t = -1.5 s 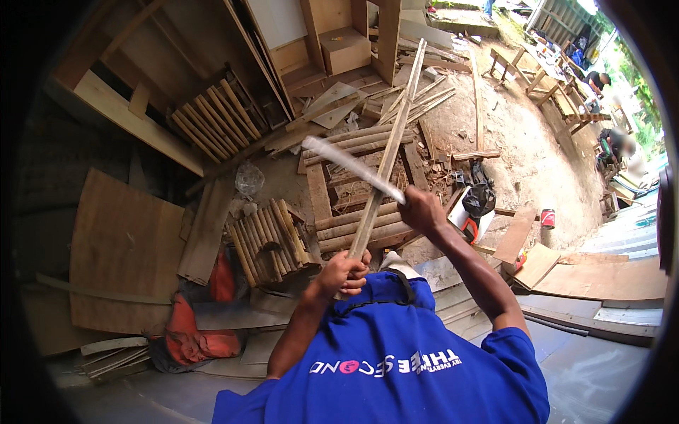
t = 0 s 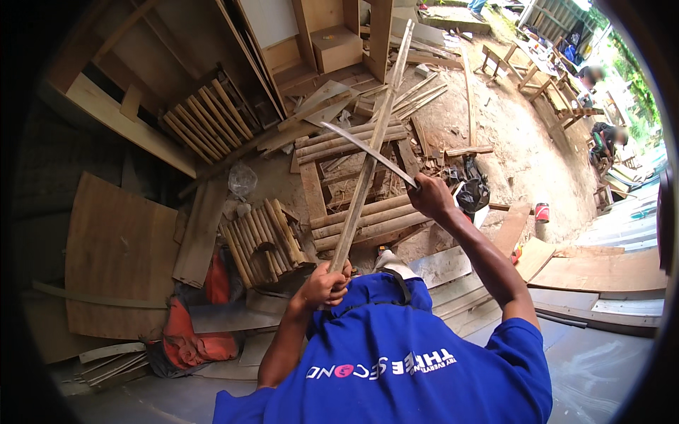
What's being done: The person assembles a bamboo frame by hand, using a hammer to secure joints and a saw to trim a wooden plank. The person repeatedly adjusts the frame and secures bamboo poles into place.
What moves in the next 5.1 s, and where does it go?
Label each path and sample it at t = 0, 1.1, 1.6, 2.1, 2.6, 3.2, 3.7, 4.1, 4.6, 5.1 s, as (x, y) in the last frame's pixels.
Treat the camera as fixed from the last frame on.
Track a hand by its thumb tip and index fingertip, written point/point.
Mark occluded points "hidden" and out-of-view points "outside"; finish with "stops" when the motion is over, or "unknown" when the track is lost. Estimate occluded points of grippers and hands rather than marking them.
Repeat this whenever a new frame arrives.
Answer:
long split bamboo strip: (372, 157) (364, 146) (352, 143) (351, 147) (370, 161) (398, 158) (382, 145) (386, 141) (372, 133) (354, 117)
machete: (377, 156) (353, 203) (353, 190) (366, 162) (393, 132) (402, 141) (341, 214) (354, 178) (378, 162) (364, 202)
left hand: (347, 277)/(349, 273) (340, 274)/(340, 271) (331, 281)/(331, 277) (328, 287)/(328, 284) (331, 297)/(330, 292) (331, 310)/(331, 305) (340, 265)/(341, 260) (343, 268)/(343, 262) (336, 267)/(334, 262) (323, 257)/(321, 251)
right hand: (405, 200)/(410, 201) (405, 199)/(409, 201) (411, 179)/(418, 182) (414, 168)/(419, 169) (428, 158)/(433, 162) (442, 160)/(444, 162) (396, 220)/(401, 220) (406, 198)/(411, 200) (416, 204)/(422, 204) (415, 218)/(423, 213)

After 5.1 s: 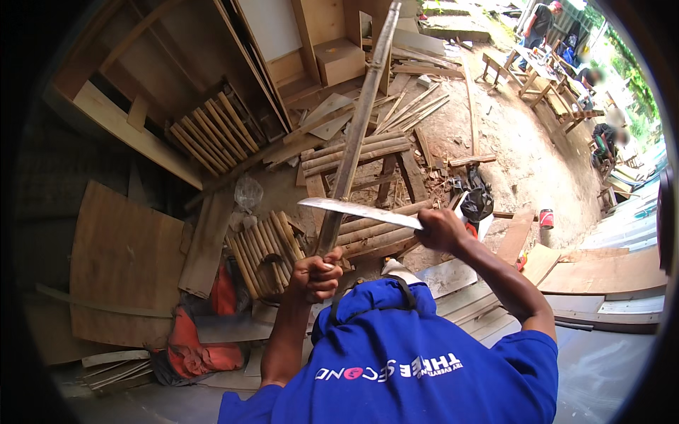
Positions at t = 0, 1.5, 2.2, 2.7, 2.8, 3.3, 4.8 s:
long split bamboo strip: (358, 129) (386, 134) (384, 70) (429, 40) (424, 40) (409, 25) (415, 128)
machete: (369, 213) (479, 128) (424, 88) (447, 75) (441, 84) (409, 110) (407, 191)
left hand: (329, 266)/(327, 261) (322, 286)/(323, 281) (386, 217)/(380, 218) (407, 122)/(401, 109) (407, 56)/(404, 45) outside outside/(443, 9)
right hand: (418, 228)/(426, 223) (461, 160)/(460, 168) (389, 143)/(391, 142) (442, 129)/(441, 123) (437, 132)/(438, 127) (428, 144)/(432, 140) (439, 206)/(439, 211)

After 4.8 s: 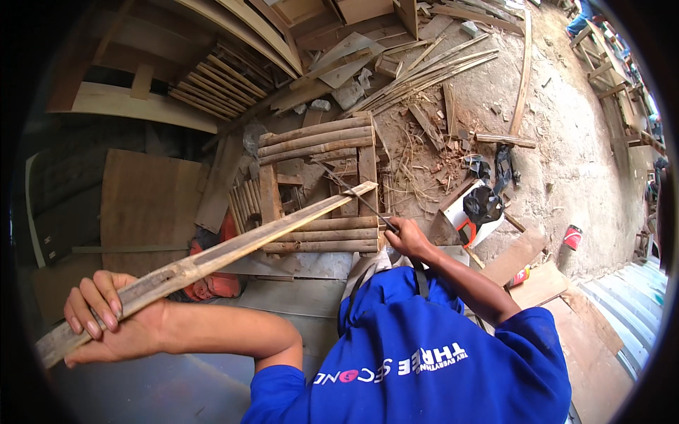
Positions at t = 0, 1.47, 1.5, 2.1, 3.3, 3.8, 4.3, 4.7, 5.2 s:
long split bamboo strip: (196, 266) (192, 154) (191, 150) (172, 158) (155, 260) (159, 286) (162, 292) (182, 307) (185, 297)
machete: (359, 198) (368, 190) (371, 191) (376, 192) (188, 220) (178, 229) (224, 219) (234, 233) (361, 200)
left hand: (75, 369)/(82, 323) (133, 147)/(173, 135) (134, 143)/(173, 132) (118, 163)/(163, 146) (118, 256)/(146, 251) (96, 293)/(128, 283) (99, 306)/(133, 295) (113, 334)/(146, 320) (110, 326)/(141, 317)
right hand: (391, 226)/(395, 227) (379, 220)/(382, 224) (380, 220)/(383, 223) (386, 223)/(388, 223) (256, 281)/(227, 244) (255, 297)/(223, 262) (289, 295)/(257, 252) (327, 281)/(299, 248) (392, 241)/(384, 213)

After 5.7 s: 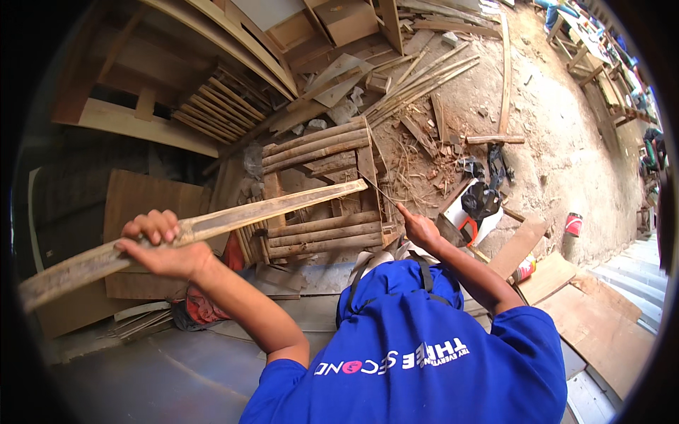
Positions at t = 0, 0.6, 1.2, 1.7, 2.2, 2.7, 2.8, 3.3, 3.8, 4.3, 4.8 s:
long split bamboo strip: (186, 231) (154, 179) (210, 117) (262, 146) (278, 206) (237, 245) (231, 252) (241, 283) (257, 291) (227, 234) (317, 227)
machete: (384, 196) (422, 144) (409, 175) (403, 177) (362, 215) (302, 241) (286, 244) (290, 250) (277, 223) (261, 219) (261, 219)
left hand: (118, 246)/(142, 227) (164, 194)/(195, 181) (225, 193)/(262, 193) (266, 209)/(265, 210) (273, 228)/(270, 225) (237, 274)/(242, 272) (236, 286)/(241, 285) (280, 324)/(281, 325) (297, 334)/(299, 334) (253, 302)/(256, 304) (294, 243)/(295, 239)
right hand: (410, 225)/(400, 202) (423, 184)/(425, 176) (414, 209)/(412, 204) (394, 211)/(394, 208) (367, 249)/(372, 236) (314, 252)/(309, 238) (304, 260)/(297, 245) (300, 273)/(297, 258) (281, 247)/(279, 231) (253, 261)/(233, 254) (336, 231)/(322, 210)

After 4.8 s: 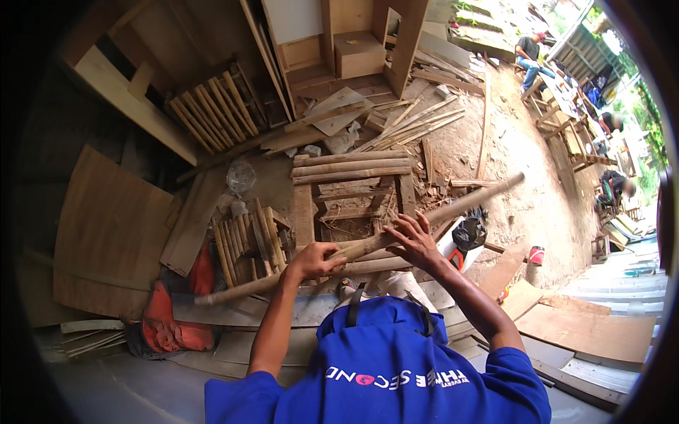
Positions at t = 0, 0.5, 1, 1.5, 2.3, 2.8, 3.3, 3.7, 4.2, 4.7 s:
long split bamboo strip: (371, 244) (397, 204) (410, 186) (409, 183) (408, 226) (412, 231) stops
left hand: (343, 260)/(338, 256) (280, 207)/(267, 205) (285, 197)/(282, 196) (287, 195)/(284, 192) (288, 238)/(284, 234) (287, 247)/(282, 244) stops
right hand: (389, 249)/(384, 225) (446, 207)/(441, 194) (459, 188)/(453, 177) (452, 186)/(446, 172) (452, 227)/(444, 214) (452, 231)/(444, 219) stops

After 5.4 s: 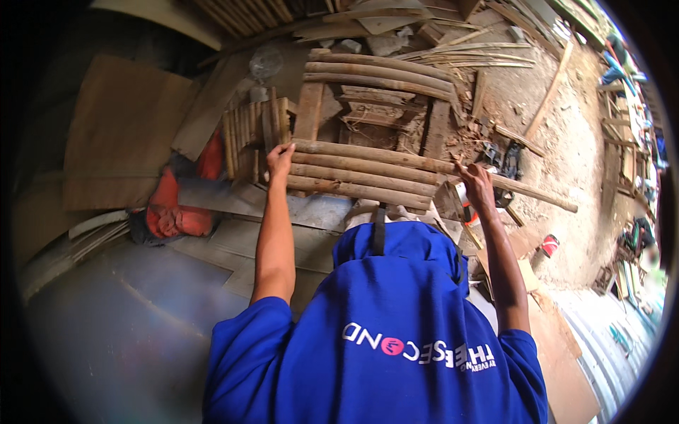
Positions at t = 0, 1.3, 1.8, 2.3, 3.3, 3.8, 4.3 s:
left hand: (293, 144)/(291, 145) (293, 142)/(291, 144) (294, 140)/(293, 141) (295, 139)/(293, 136) (368, 155)/(358, 142) (370, 154)/(358, 138) (365, 146)/(354, 131)
right hand: (463, 180)/(458, 164) (447, 174)/(451, 164) (444, 175)/(441, 157) (396, 177)/(394, 154) (405, 177)/(402, 154) (437, 173)/(446, 148) (445, 178)/(446, 159)

